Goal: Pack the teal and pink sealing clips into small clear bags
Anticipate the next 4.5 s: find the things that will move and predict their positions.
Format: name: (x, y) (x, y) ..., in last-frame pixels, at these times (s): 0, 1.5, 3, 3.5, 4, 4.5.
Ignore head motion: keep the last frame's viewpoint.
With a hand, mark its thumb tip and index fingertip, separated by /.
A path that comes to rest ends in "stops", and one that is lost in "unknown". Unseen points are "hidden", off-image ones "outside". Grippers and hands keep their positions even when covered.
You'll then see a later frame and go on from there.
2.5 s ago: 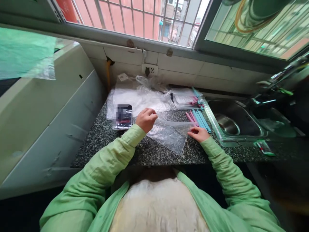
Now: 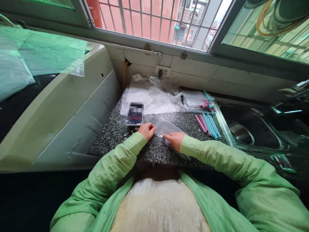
clear plastic bag: (169, 133) (175, 139) (173, 148) stops
left hand: (155, 128)/(154, 131) (165, 116)/(163, 117) (168, 124)/(167, 126) stops
right hand: (170, 144)/(163, 136) (179, 114)/(180, 117) (174, 124)/(176, 126) stops

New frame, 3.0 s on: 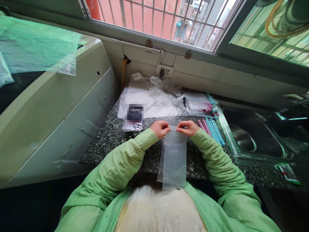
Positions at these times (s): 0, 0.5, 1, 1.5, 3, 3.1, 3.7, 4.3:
clear plastic bag: (174, 157) (173, 157) (172, 155) (173, 156) (173, 156) (173, 155) (176, 156) (176, 150)

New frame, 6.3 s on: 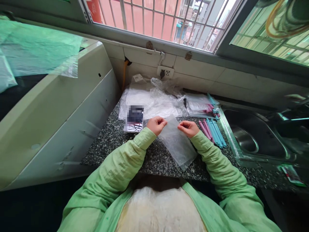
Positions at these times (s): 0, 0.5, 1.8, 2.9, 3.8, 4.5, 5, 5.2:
clear plastic bag: (177, 142) (177, 137) (175, 133) (176, 131) (174, 128) stops
left hand: (167, 122)/(166, 125) (166, 119)/(164, 123) (164, 117)/(163, 120) (163, 117)/(162, 122) (159, 113)/(158, 118) (162, 116)/(161, 120) stops
right hand: (176, 126)/(179, 128) (179, 126)/(181, 130) (181, 128)/(184, 131) (186, 127)/(187, 129) (185, 126)/(185, 127) (186, 125)/(186, 127) (188, 125)/(188, 126) (189, 125)/(190, 126)

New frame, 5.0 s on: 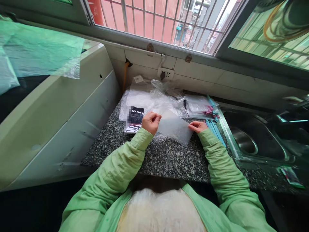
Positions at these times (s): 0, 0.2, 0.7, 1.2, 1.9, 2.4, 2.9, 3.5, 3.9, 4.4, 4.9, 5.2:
clear plastic bag: (174, 128) (175, 128) (176, 128) (175, 127) (176, 125) (177, 125) (175, 126) (177, 128) (176, 129) (176, 131) (176, 132) (177, 134)
left hand: (160, 116)/(160, 120) (161, 116)/(161, 121) (163, 117)/(163, 122) (162, 116)/(161, 121) (161, 116)/(161, 121) (163, 116)/(162, 121) (161, 115)/(161, 119) (164, 118)/(164, 123) (164, 119)/(163, 123) stops
right hand: (188, 126)/(188, 128) (189, 126)/(190, 128) (190, 124)/(191, 126) (190, 124)/(191, 126) (194, 124)/(194, 125) (195, 123)/(195, 125) (194, 125)/(194, 126) (191, 125)/(191, 126) (189, 127)/(188, 128) (186, 129)/(186, 130) (186, 130)/(186, 131) (187, 134)/(187, 135)

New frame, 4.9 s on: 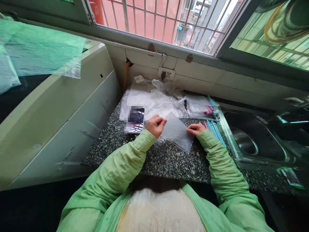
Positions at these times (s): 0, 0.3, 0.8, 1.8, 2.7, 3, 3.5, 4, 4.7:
clear plastic bag: (177, 132) (177, 134) (178, 137) (179, 144) (180, 147) (179, 147) (180, 148) stops
left hand: (166, 120)/(165, 125) (166, 120)/(165, 125) (167, 122)/(166, 126) (168, 124)/(167, 128) (170, 127)/(169, 130) (169, 127)/(169, 130) (170, 128)/(170, 131) stops
right hand: (186, 130)/(186, 131) (187, 134)/(187, 135) (185, 132)/(185, 133) (184, 134)/(184, 135) (182, 135)/(184, 137) (183, 136)/(184, 138) (180, 133)/(182, 135) (179, 134)/(182, 136) (179, 132)/(180, 134)

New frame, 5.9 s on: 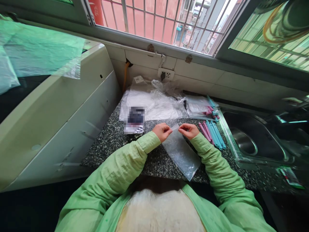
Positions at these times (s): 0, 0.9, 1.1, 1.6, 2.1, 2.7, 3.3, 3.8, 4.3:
clear plastic bag: (181, 151) (180, 154) (180, 154) (173, 143) (171, 145) (169, 145) (169, 144) (167, 147) (168, 148)
teal sealing clip: hidden hidden hidden hidden hidden (213, 132) (185, 119) (171, 126) (170, 126)
right hand: (178, 129)/(178, 131) (177, 130)/(180, 132) (179, 129)/(181, 131) (187, 122)/(186, 124) (211, 127)/(211, 128) (212, 135)/(213, 137) (191, 126)/(191, 126) (178, 130)/(178, 129) (178, 131)/(178, 130)

